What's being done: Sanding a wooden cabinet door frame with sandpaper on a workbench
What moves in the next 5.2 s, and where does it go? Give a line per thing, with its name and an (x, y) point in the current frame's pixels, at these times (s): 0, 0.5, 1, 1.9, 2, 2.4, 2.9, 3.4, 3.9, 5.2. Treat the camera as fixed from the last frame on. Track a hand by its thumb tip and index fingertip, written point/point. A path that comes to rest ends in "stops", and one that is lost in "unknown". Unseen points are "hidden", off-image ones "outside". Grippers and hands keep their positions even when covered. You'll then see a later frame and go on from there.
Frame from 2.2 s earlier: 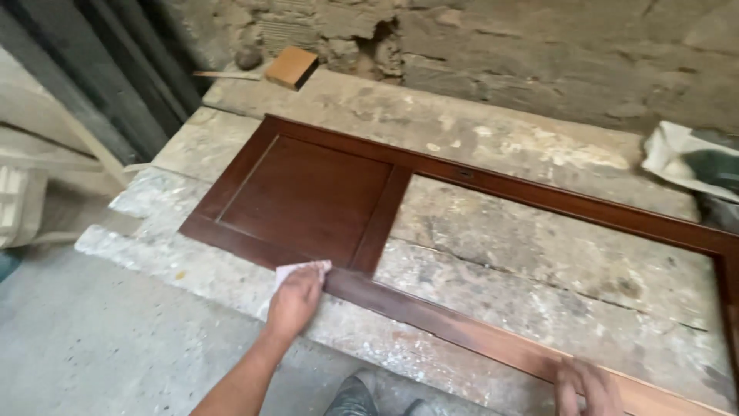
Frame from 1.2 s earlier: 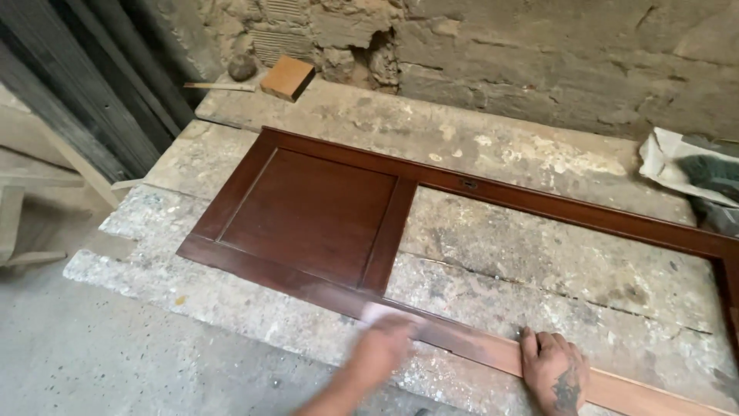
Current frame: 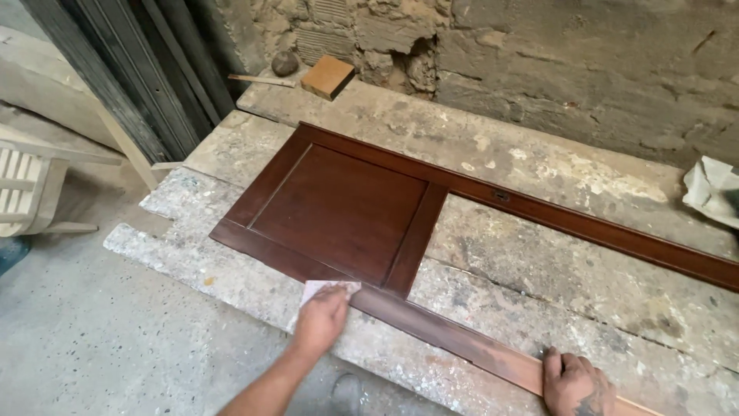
folded piece of sandpaper: (327, 292) (312, 280) (291, 272) (289, 268) (314, 286) (334, 296) (331, 291) (327, 287) (307, 277) (348, 297)
left hand: (341, 298)/(347, 304) (327, 285)/(326, 288) (305, 272)/(316, 261) (303, 269)/(303, 262) (330, 290)/(341, 281) (354, 309)/(359, 303) (324, 257)/(329, 243) (354, 296)/(357, 285) (334, 285)/(338, 271) (364, 311)/(377, 301)

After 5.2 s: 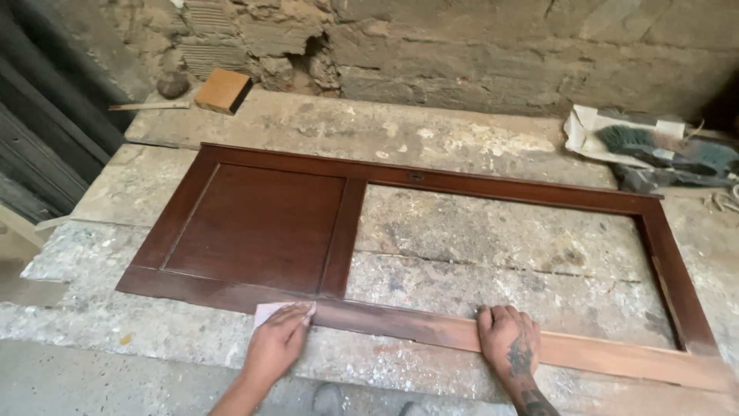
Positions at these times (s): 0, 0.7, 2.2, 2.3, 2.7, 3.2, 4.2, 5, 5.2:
folded piece of sandpaper: (282, 313) (368, 325) (417, 337) (416, 335) (430, 334) (419, 339) (393, 340) (238, 314) (369, 337)
left hand: (301, 322)/(313, 308) (397, 348)/(410, 338) (440, 366)/(448, 357) (437, 357)/(442, 354) (451, 359)/(457, 354) (435, 362)/(443, 355) (404, 361)/(412, 351) (271, 331)/(276, 325) (385, 355)/(386, 342)

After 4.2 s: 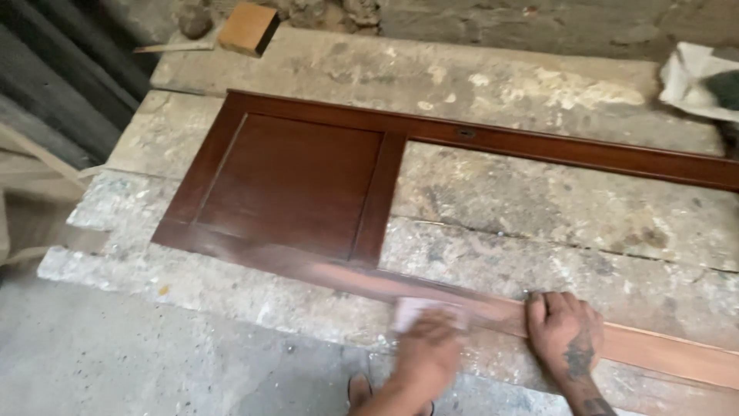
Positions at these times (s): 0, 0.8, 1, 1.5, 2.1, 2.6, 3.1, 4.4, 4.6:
folded piece of sandpaper: (428, 314) (269, 277) (402, 309) (421, 313) (379, 300) (360, 301) (321, 294) (461, 323) (450, 364)
left hand: (439, 337)/(449, 327) (302, 296)/(307, 289) (419, 329)/(420, 316) (427, 339)/(438, 330) (400, 327)/(410, 315) (381, 323)/(394, 318) (356, 313)/(359, 304) (491, 345)/(493, 349) (452, 335)/(458, 337)
right hand: (535, 299)/(543, 310) (537, 299)/(544, 309) (535, 299)/(541, 308) (536, 300)/(542, 309) (536, 298)/(543, 306) (536, 298)/(542, 307) (537, 300)/(545, 309) (534, 319)/(535, 308) (463, 372)/(481, 354)

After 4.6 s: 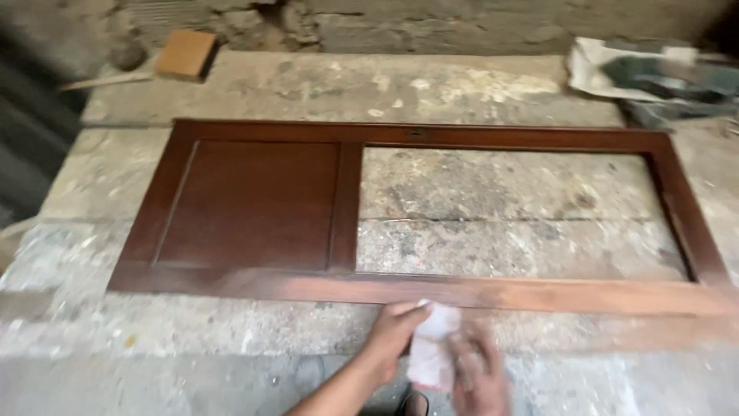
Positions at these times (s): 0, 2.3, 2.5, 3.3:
folded piece of sandpaper: (434, 344) (505, 290) (384, 297) (489, 301)
left hand: (432, 316)/(438, 318) (231, 227)/(222, 238) stops
right hand: (447, 349)/(460, 330) (483, 301)/(478, 290) (391, 293)/(381, 290) (453, 304)/(457, 288)

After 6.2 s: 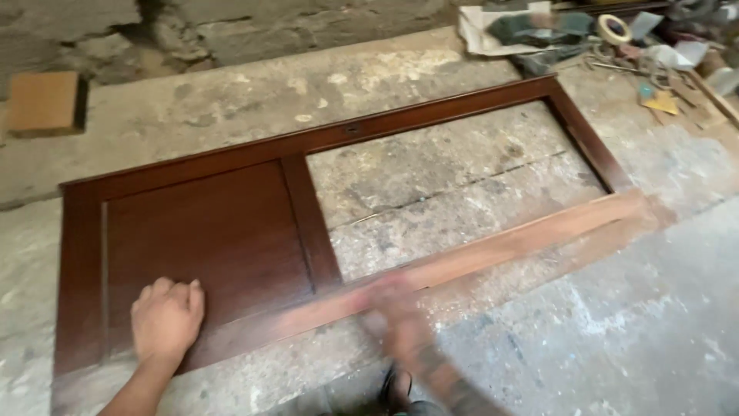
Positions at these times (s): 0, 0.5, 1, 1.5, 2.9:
folded piece of sandpaper: (383, 296) (338, 319) (327, 324) (321, 323) (345, 296)
right hand: (364, 321)/(357, 307) (321, 336)/(317, 311) (311, 335)/(317, 317) (327, 323)/(321, 308) (352, 309)/(336, 292)

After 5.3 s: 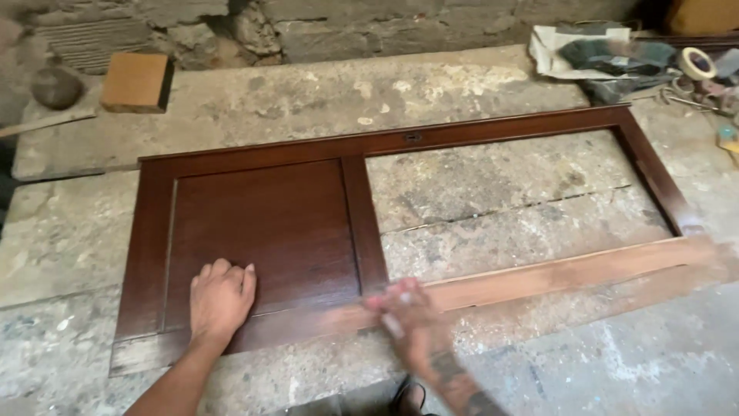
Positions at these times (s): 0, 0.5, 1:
folded piece of sandpaper: (393, 306) (410, 299) (403, 308)
right hand: (401, 323)/(388, 292) (407, 314)/(398, 291) (407, 320)/(404, 292)

